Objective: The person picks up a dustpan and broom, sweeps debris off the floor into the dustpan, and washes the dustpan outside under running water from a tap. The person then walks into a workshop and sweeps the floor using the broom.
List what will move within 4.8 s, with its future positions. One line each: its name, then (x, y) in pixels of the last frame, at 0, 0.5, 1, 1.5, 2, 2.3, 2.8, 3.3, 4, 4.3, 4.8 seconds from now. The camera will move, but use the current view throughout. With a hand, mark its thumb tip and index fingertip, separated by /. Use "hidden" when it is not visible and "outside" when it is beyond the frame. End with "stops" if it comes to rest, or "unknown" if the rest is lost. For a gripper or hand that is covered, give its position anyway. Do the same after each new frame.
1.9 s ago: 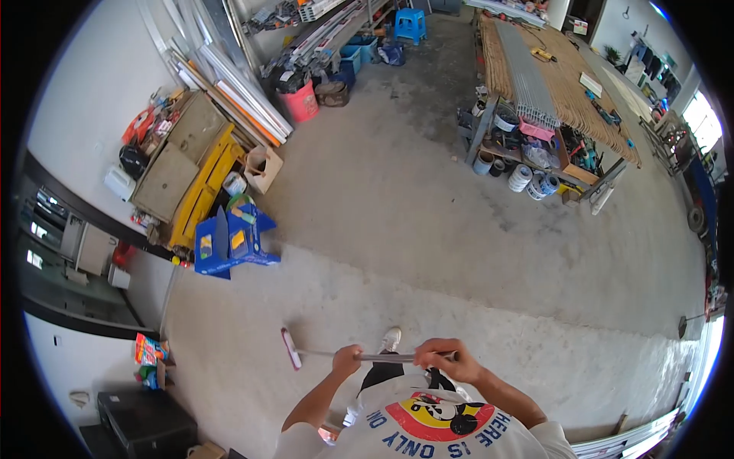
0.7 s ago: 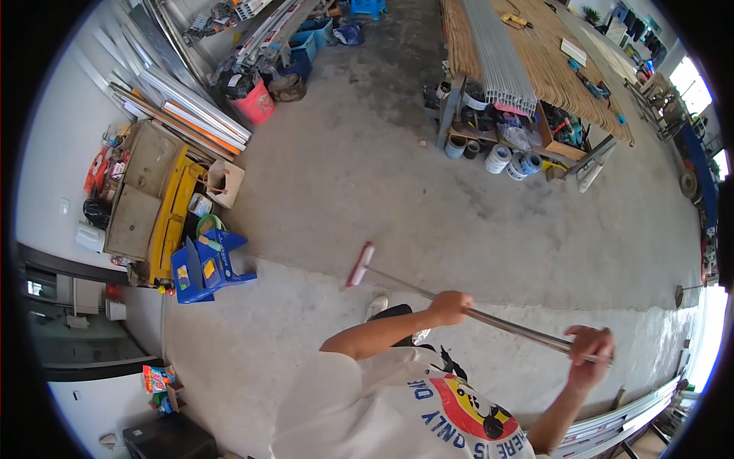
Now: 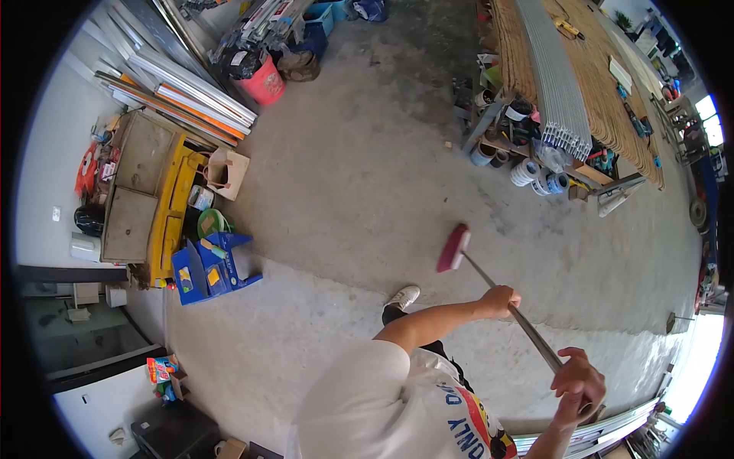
broom with pink head and metal handle: (514, 311) (390, 306) (403, 315) (451, 284) (307, 241) (359, 213) (345, 203) (297, 203) (454, 199) (362, 135) (264, 96)
left hand: (510, 310)/(510, 308) (444, 303)/(447, 300) (418, 305)/(418, 300) (497, 284)/(502, 276) (331, 252)/(331, 249) (390, 238)/(394, 236) (412, 230)/(418, 226) (314, 213)/(317, 208) (497, 250)/(501, 250) (381, 162)/(384, 161) (281, 127)/(284, 125)
right hand: (573, 381)/(561, 389) (611, 302)/(587, 321) (489, 351)/(493, 360) (644, 400)/(627, 387) (361, 231)/(365, 248) (379, 161)/(398, 212) (540, 254)/(522, 274) (328, 195)/(328, 210) (634, 293)/(600, 297) (459, 87)/(455, 113) (279, 45)/(279, 58)

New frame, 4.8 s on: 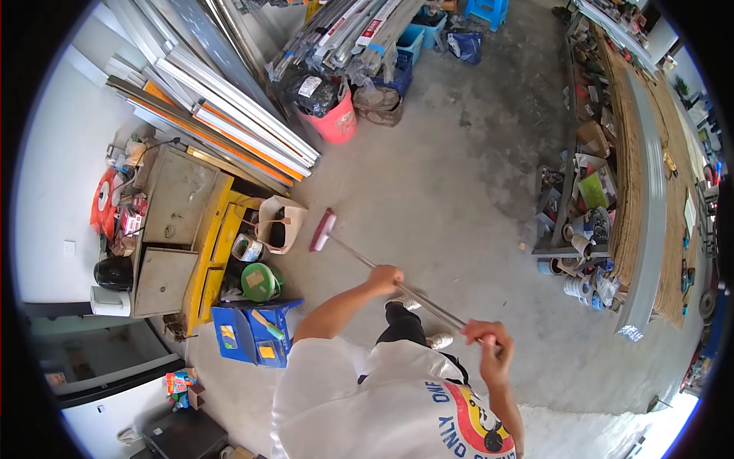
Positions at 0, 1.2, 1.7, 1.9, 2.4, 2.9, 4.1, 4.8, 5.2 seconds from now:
broom with pink head and metal handle: (401, 287) (478, 296) (546, 406) (560, 421) (592, 319) (596, 350) (465, 219) (516, 253) (559, 277)
small tan scrap of debris: (522, 246) (522, 246) (522, 246) (522, 246) (522, 246) (584, 325) (592, 339) stops
left hand: (397, 287)/(401, 283) (461, 291)/(466, 290) (525, 398)/(527, 398) (538, 408)/(540, 409) (560, 317)/(561, 319) (553, 357)/(556, 359) (535, 211)/(533, 216) (543, 186)/(541, 184) (559, 187)/(557, 188)
right hand: (491, 336)/(478, 339) (555, 382)/(538, 386) outside outside (625, 397)/(614, 396) (648, 379)/(631, 387) (389, 128)/(379, 136) (454, 164)/(451, 180) (522, 236)/(520, 238)

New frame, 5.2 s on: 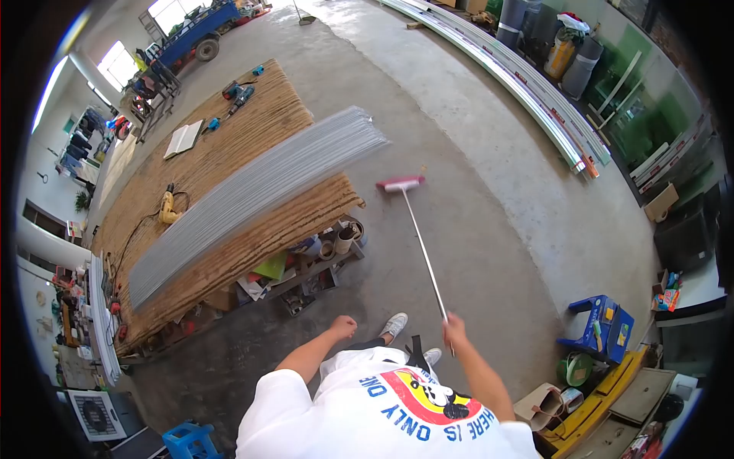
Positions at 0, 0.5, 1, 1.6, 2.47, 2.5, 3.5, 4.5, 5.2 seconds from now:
broom with pink head and metal handle: (427, 258) (466, 263) (544, 341) (530, 212) (551, 186) (553, 184) (603, 237) (601, 159) (615, 146)
small tan scrap of debris: (422, 170) (431, 144) (421, 149) stops
left hand: (355, 327)/(356, 327) (342, 332)/(344, 335) (454, 310)/(453, 309) (479, 259)/(476, 260) (495, 234)/(494, 236) (500, 232)/(498, 233) (563, 224)/(560, 225) (552, 144)/(552, 146) (582, 140)/(580, 142)
right hand: (443, 323)/(443, 321) (486, 361)/(489, 370) (574, 423)/(574, 426) (558, 275)/(559, 282) (592, 238)/(593, 245) (592, 236)/(593, 243) (638, 289)/(639, 296) (653, 199)/(655, 205) (653, 165)/(655, 168)

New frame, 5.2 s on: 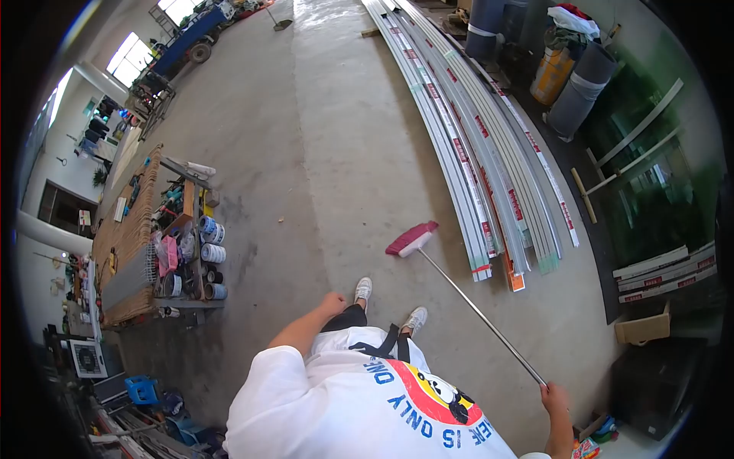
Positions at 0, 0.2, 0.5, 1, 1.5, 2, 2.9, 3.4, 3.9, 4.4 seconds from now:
broom with pink head and metal handle: (477, 311) (432, 260) (367, 229) (332, 211) (349, 160) (304, 89) (341, 87) (329, 53) (381, 45) (323, 27)
left hand: (344, 305)/(345, 305) (340, 303)/(341, 302) (327, 303)/(327, 303) (294, 281)/(296, 283) (280, 257)/(282, 258) (292, 131)/(294, 132) (285, 112)/(286, 115) (310, 87)/(311, 88) (323, 68)/(325, 70) (306, 55)/(307, 56)
right hand: (542, 386)/(548, 391) (496, 323)/(504, 326) (431, 291)/(436, 286) (387, 262)/(390, 265) (410, 206)/(414, 212) (334, 100)/(341, 103) (379, 87)/(389, 91) (368, 54)/(374, 58) (427, 27)/(432, 29) (352, 21)/(356, 23)

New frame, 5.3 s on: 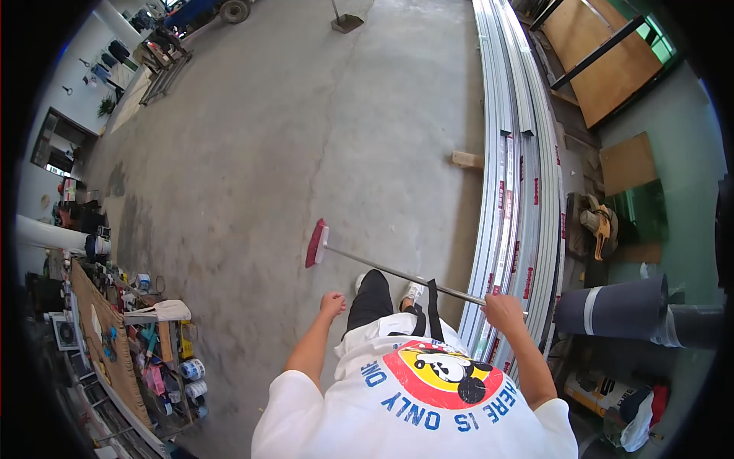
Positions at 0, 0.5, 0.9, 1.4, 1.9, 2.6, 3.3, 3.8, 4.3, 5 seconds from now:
broom with pink head and metal handle: (407, 277) (417, 261) (420, 263) (391, 298) (343, 345) (429, 438) (381, 340) (407, 279) (429, 222) (395, 235)
left hand: (343, 299)/(344, 298) (358, 280)/(359, 281) (355, 290)/(356, 291) (338, 299)/(341, 298) (257, 357)/(259, 357) (383, 409)/(385, 407) (339, 393)/(341, 392) unknown
right hand: (485, 310)/(493, 308) (486, 289)/(494, 286) (485, 295)/(492, 293) (457, 345)/(467, 343) (389, 416)/(400, 419) outside (420, 386)/(426, 387) unknown

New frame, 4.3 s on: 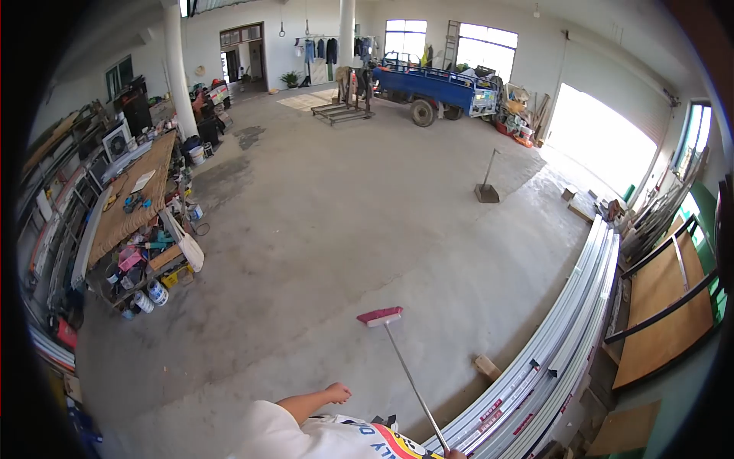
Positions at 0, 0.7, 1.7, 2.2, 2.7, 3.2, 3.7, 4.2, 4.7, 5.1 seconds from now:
broom with pink head and metal handle: (413, 383) (382, 371) (236, 366) (182, 354) (159, 335) (168, 272) (176, 262) (155, 279) (111, 345) (111, 318)
left hand: (349, 396)/(352, 396) (310, 417)/(311, 420) unknown
right hand: (447, 451)/(448, 456) (423, 422)/(431, 425) unknown

